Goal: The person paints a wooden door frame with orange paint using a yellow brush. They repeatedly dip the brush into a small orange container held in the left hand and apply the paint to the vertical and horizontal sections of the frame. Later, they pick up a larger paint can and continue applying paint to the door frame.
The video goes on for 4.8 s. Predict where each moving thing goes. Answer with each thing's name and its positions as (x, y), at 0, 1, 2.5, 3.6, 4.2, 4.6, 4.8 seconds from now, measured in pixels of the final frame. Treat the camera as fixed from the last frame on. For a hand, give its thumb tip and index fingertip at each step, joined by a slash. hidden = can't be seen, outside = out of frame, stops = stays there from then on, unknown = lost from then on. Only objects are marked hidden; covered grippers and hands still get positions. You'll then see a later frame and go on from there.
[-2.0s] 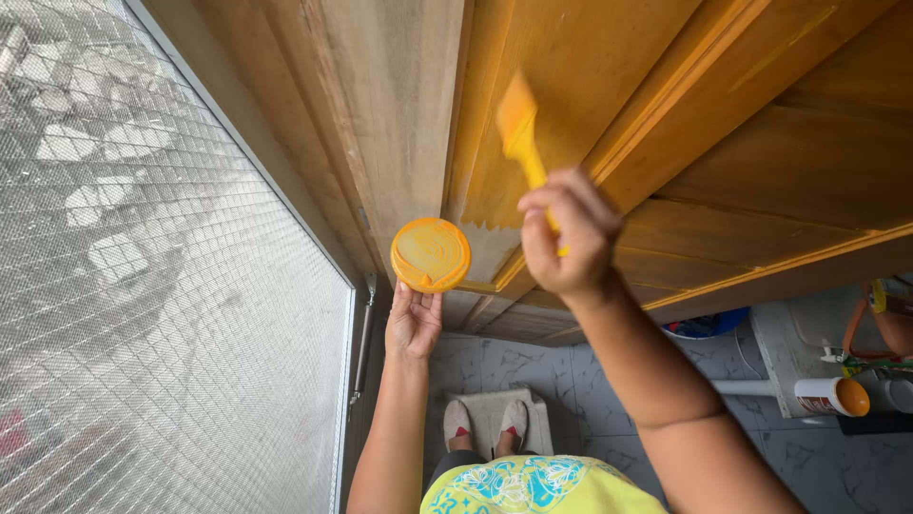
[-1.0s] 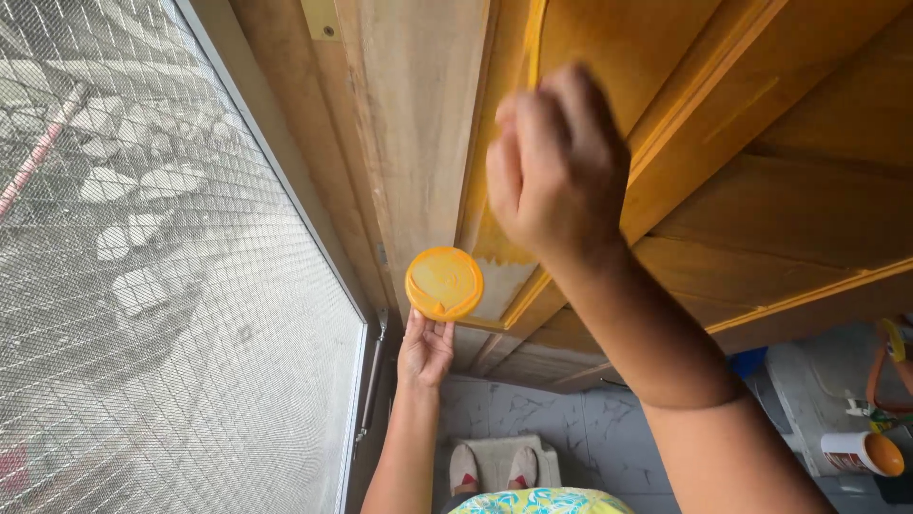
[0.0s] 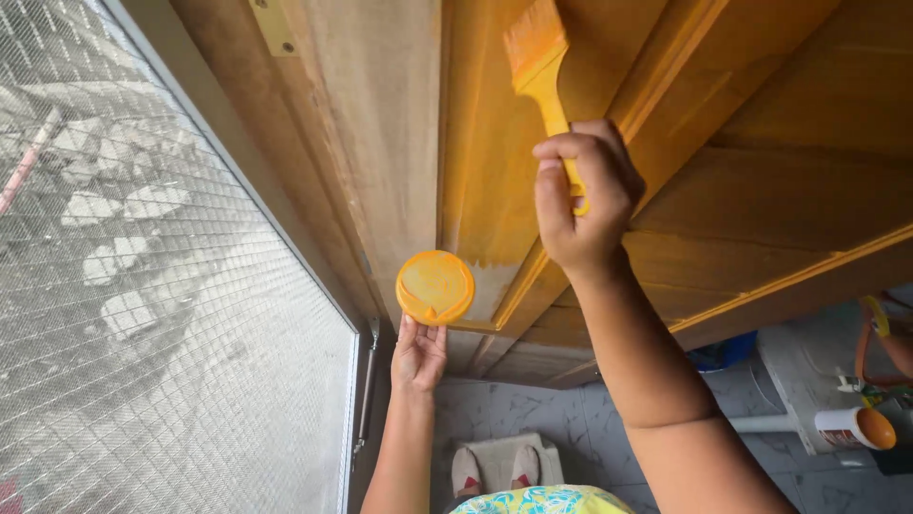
yellow paintbrush: (549, 103) (593, 159) (487, 307) (507, 296) (526, 283) (475, 261) (477, 245)
round orange paint lid: (435, 287) (437, 287) (442, 295) (448, 304) (439, 303) (438, 311) (437, 316)
left hand: (409, 317)/(411, 299) (411, 317)/(414, 297) (422, 319)/(425, 304) (438, 323)/(441, 315) (418, 322)/(422, 309) (416, 332)/(421, 317) (416, 336)/(421, 322)
right hand: (557, 165)/(552, 161) (598, 205)/(586, 197) (496, 322)/(495, 307) (531, 281)/(519, 287) (548, 296)/(541, 285) (490, 293)/(485, 282) (487, 279)/(481, 267)

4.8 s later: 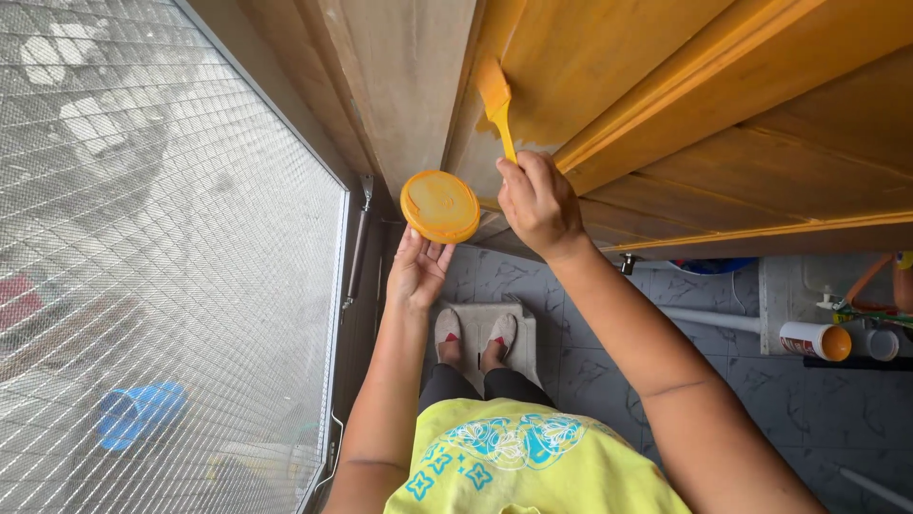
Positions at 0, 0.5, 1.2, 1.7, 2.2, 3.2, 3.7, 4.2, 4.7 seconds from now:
yellow paintbrush: (504, 128) (501, 132) (487, 158) (495, 150) (510, 138) (488, 158) (529, 158) (522, 98) (532, 113)
right hand: (510, 175)/(505, 160) (504, 184)/(497, 173) (485, 211)/(481, 205) (490, 213)/(488, 208) (507, 204)/(501, 199) (481, 205)/(479, 195) (544, 216)/(554, 190) (514, 159)/(521, 152) (529, 177)/(533, 174)

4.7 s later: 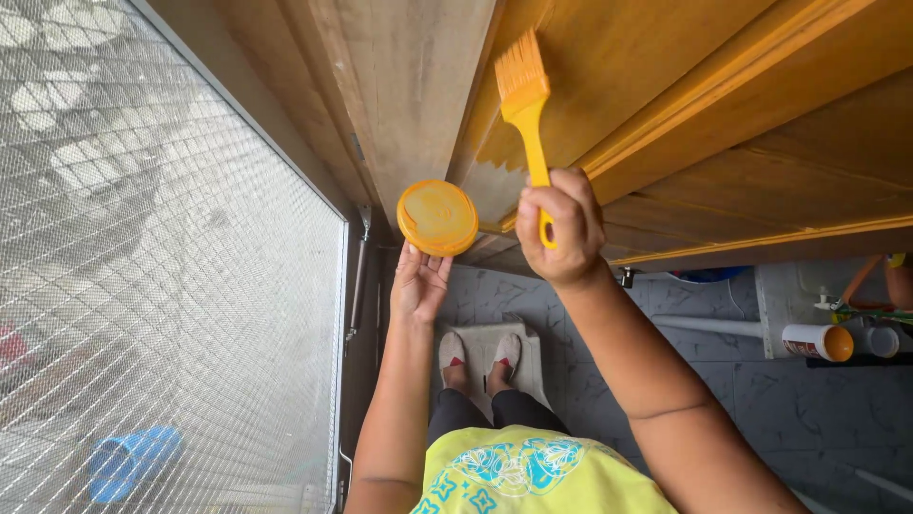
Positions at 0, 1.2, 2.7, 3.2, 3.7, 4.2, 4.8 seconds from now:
yellow paintbrush: (531, 136) (503, 140) (513, 141) (513, 144) (524, 135) (555, 124) (562, 72)
right hand: (530, 195)/(535, 193) (479, 202)/(484, 196) (492, 210)/(500, 204) (497, 210)/(507, 206) (512, 205)/(522, 201) (553, 210)/(562, 199) (564, 157)/(567, 149)

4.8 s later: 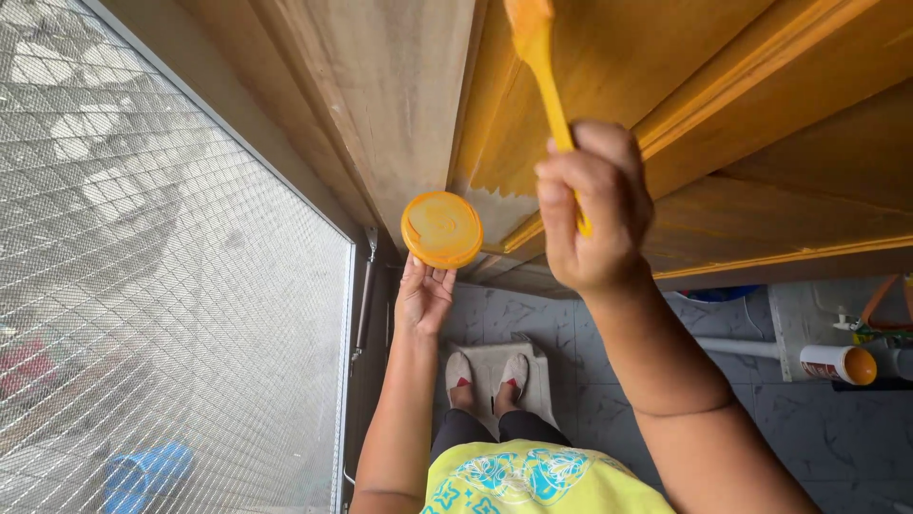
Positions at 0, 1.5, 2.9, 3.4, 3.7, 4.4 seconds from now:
yellow paintbrush: (549, 97) (465, 197) (479, 221) (477, 219) (523, 207) (522, 221)
right hand: (553, 177)/(556, 169) (471, 237)/(467, 228) (484, 258)/(477, 244) (482, 256)/(473, 243) (518, 262)/(510, 255) (518, 260)/(513, 255)

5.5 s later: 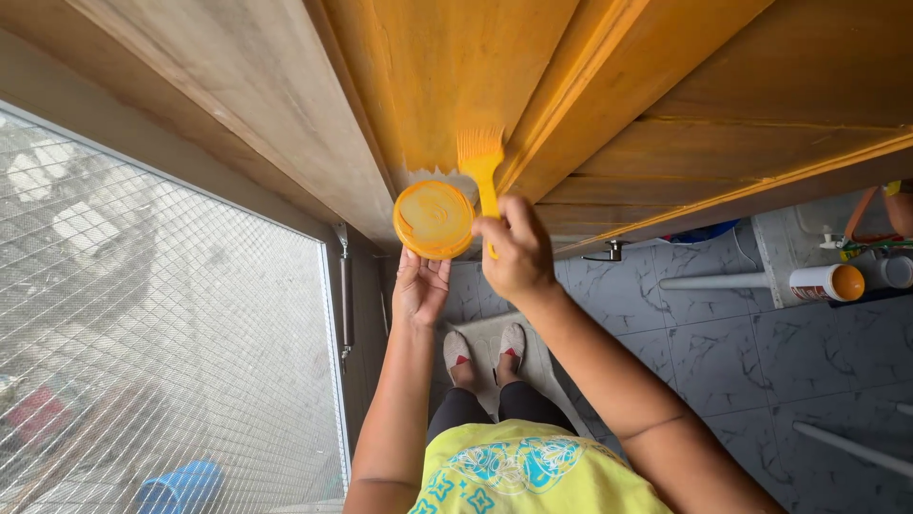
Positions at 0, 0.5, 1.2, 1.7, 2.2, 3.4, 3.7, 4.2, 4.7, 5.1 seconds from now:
yellow paintbrush: (485, 183) (472, 161) (452, 189) (452, 191) (438, 132) (465, 32) (497, 65) (519, 107) (536, 111) (530, 92)
round orange paint lid: (434, 220) (429, 219) (423, 218) (425, 218) (424, 216) (431, 209) (422, 204) (422, 204) (428, 198) (441, 201)
left hand: (411, 250)/(415, 228) (407, 249)/(412, 226) (406, 248)/(410, 227) (407, 249)/(411, 225) (409, 246)/(412, 223) (407, 238)/(412, 215) (397, 235)/(400, 212) (396, 236)/(400, 212) (402, 229)/(408, 206) (413, 231)/(421, 206)
right hand: (488, 225)/(477, 224) (472, 211)/(462, 204) (453, 232)/(445, 227) (452, 230)/(445, 226) (443, 194)/(434, 186) (469, 125)/(450, 120) (503, 163)/(487, 167) (524, 177)/(507, 177) (539, 172)/(525, 176) (521, 148)/(512, 148)

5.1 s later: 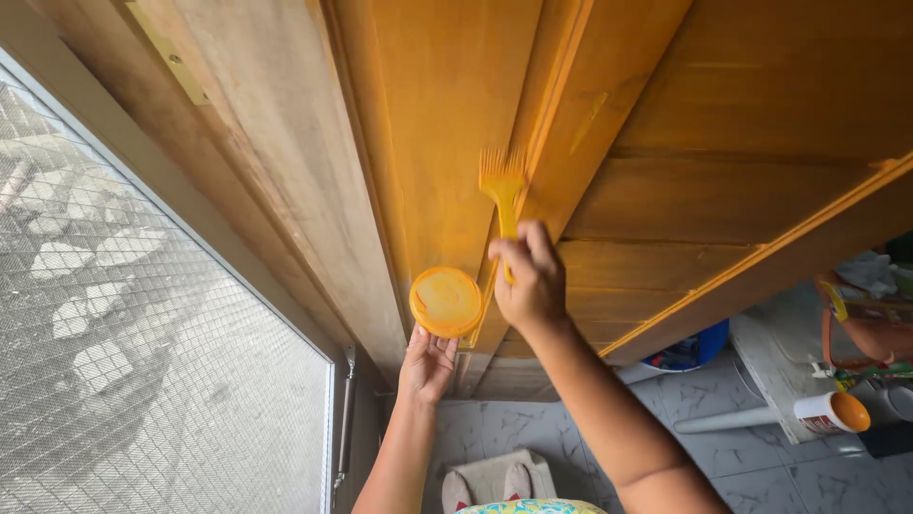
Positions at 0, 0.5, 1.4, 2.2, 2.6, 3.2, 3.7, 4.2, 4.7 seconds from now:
yellow paintbrush: (506, 211) (493, 97) (455, 155) (508, 273) (526, 249) (518, 258) (506, 252) (497, 266) (520, 306)
right hand: (503, 249)/(496, 248) (493, 170)/(479, 166) (463, 224)/(451, 219) (510, 308)/(503, 309) (519, 299)/(517, 299) (501, 305)/(503, 302) (499, 301)/(496, 295) (496, 309)/(493, 309) (540, 330)/(536, 312)

